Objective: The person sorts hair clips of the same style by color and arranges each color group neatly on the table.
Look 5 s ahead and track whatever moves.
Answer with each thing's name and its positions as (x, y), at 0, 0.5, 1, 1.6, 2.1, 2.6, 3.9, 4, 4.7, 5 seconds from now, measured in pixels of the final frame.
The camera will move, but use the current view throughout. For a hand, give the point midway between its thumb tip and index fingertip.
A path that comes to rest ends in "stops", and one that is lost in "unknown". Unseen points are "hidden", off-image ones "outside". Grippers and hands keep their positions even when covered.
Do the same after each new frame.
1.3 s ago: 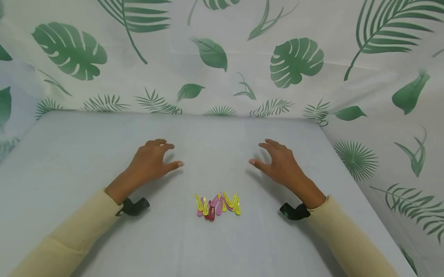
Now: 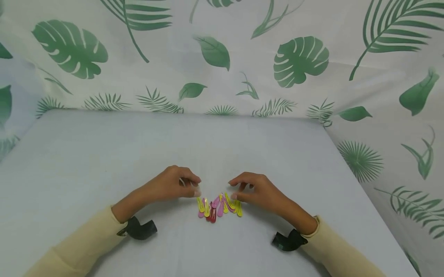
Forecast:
yellow hair clip: (201, 205) (201, 205) (199, 201) (198, 195) (199, 188) (198, 170) (206, 156) stops
yellow hair clip: (230, 202) (230, 202) (228, 199) (230, 195) (233, 192) (233, 180) (228, 160) (227, 160) (222, 156) (217, 154)
left hand: (208, 189) (211, 196) (213, 202) (209, 195) (211, 188) (209, 168) (214, 150) stops
right hand: (238, 191) (234, 198) (233, 200) (236, 196) (237, 192) (238, 177) (234, 155) (234, 154) (229, 150) (224, 148)

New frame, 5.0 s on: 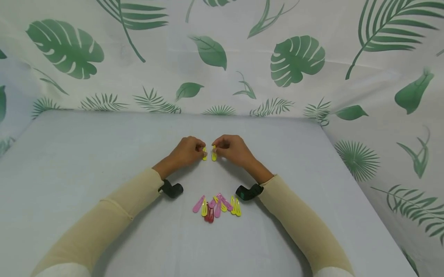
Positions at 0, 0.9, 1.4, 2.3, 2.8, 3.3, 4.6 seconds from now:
yellow hair clip: (222, 206) (222, 206) (222, 206) (222, 206) (222, 206) (222, 206) (222, 197)
right hand: (222, 148) (218, 145) (224, 147) (229, 166) (227, 188) (225, 198) (225, 192)

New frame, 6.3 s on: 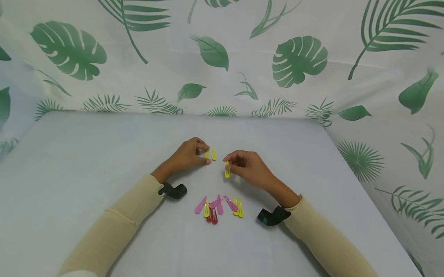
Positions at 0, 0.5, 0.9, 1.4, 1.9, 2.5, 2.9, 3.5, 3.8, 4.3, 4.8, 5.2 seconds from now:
yellow hair clip: (228, 170) (223, 161) (223, 157) (222, 154) stops
right hand: (233, 164) (229, 156) (229, 152) (230, 149) (226, 149) (229, 148) (232, 151) (238, 161) (242, 166) (247, 181) (247, 193) (242, 199)

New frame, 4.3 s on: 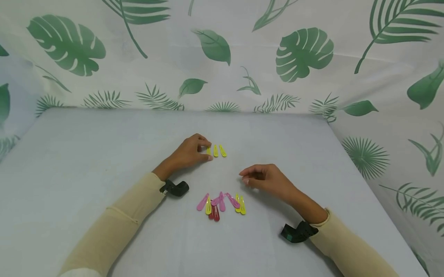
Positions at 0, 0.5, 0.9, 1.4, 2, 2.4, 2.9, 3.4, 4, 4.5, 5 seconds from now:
yellow hair clip: (237, 204) (237, 204) (237, 204) (238, 202) (239, 204) (241, 203) (243, 200) (244, 195) (243, 176) (240, 161) (234, 153)
right hand: (250, 179) (250, 191) (245, 197) (243, 201) (246, 199) (246, 198) (246, 194) (248, 188) (249, 169) (246, 155) (240, 147)

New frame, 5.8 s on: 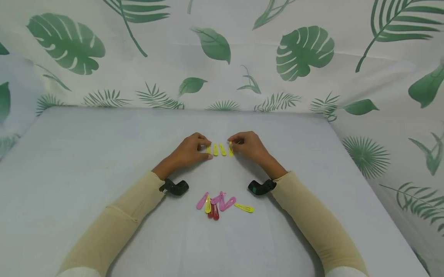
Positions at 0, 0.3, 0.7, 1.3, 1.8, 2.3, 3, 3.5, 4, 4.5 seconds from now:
right hand: (238, 143) (237, 144) (237, 143) (243, 146) (247, 156) (248, 174) (247, 199) (244, 204) (245, 204) (247, 195)

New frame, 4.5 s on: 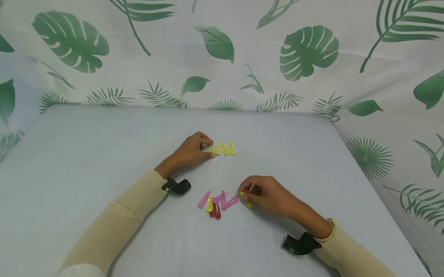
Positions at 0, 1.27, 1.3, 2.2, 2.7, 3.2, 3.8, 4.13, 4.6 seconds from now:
yellow hair clip: (246, 200) (248, 169) (248, 169) (245, 153) (241, 149) stops
right hand: (250, 195) (254, 164) (254, 163) (252, 149) (248, 145) stops

